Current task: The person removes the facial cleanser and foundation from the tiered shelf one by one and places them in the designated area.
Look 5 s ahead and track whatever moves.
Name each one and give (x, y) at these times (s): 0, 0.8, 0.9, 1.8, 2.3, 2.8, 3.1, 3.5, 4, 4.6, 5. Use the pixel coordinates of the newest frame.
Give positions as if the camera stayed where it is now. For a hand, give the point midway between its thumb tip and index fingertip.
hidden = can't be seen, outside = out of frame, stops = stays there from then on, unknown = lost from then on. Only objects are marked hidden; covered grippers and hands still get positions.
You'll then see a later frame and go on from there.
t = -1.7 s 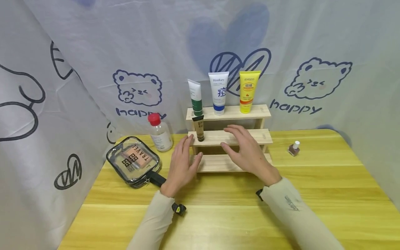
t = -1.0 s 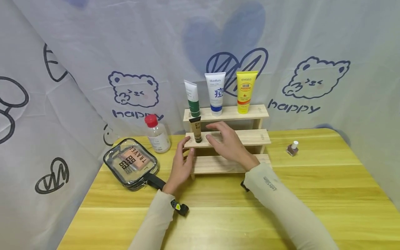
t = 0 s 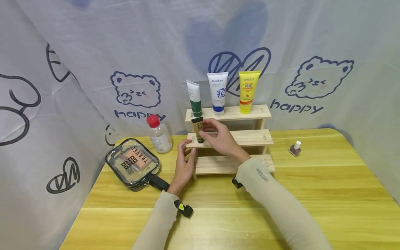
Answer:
small beige foundation tube with black cap: (199, 130) (205, 131) (208, 132) (249, 141) (268, 146) (278, 153) (283, 157) (283, 161) (281, 163) (281, 165) (282, 166)
right hand: (199, 127) (203, 129) (206, 130) (245, 139) (262, 144) (273, 148) (277, 151) (277, 154) (274, 156) (276, 157) (282, 156)

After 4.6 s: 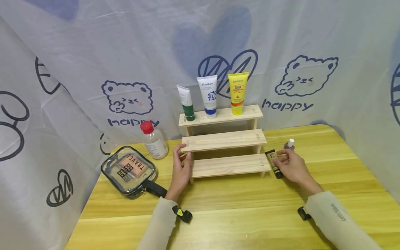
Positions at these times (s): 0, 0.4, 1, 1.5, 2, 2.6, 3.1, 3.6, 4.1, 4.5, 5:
yellow facial cleanser tube: (238, 93) (238, 93) (238, 93) (238, 93) (238, 93) (238, 93) (238, 93) (238, 94) (249, 94) (255, 103) (267, 120)
right hand: (270, 155) (276, 154) (274, 139) (265, 120) (248, 111) (240, 100) (238, 95) (234, 96) (244, 96) (249, 106) (259, 121)

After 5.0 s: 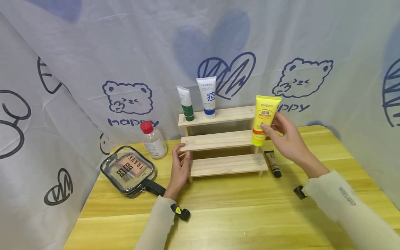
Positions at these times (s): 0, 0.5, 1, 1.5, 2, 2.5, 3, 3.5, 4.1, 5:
yellow facial cleanser tube: (264, 120) (271, 139) (274, 166) (276, 187) (275, 198) (276, 202) stops
right hand: (257, 121) (265, 139) (269, 163) (272, 182) (271, 195) (271, 190) (269, 189) (269, 183) (244, 159) (219, 120)

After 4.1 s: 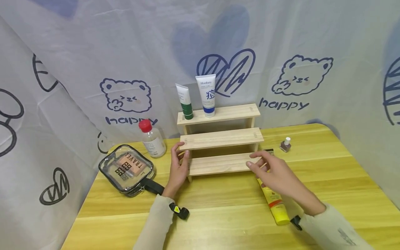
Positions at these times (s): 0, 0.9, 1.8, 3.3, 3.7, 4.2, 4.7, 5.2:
white and blue facial cleanser tube: (207, 95) (207, 95) (208, 94) (210, 94) (212, 98) (218, 108) (234, 120) (250, 130)
right hand: (244, 158) (219, 119) (209, 93) (205, 92) (206, 93) (210, 103) (226, 113) (240, 121)

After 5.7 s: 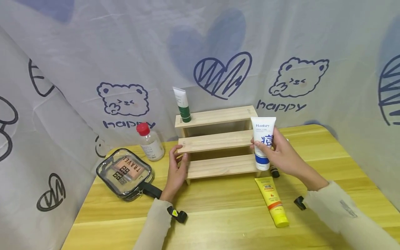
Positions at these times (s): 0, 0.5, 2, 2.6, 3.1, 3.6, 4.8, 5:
white and blue facial cleanser tube: (262, 142) (266, 158) (291, 187) (296, 195) (301, 198) (298, 199) (292, 197) (293, 201)
right hand: (252, 135) (259, 149) (279, 173) (280, 176) (285, 175) (285, 177) (283, 170) (286, 168)

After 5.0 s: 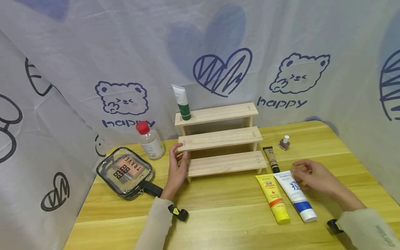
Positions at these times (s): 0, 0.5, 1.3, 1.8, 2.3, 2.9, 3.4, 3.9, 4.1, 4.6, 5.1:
right hand: (286, 165) (280, 155) (244, 134) (219, 128) (200, 120) (193, 107) (186, 102) (181, 101) (181, 101) (183, 100) (187, 99)

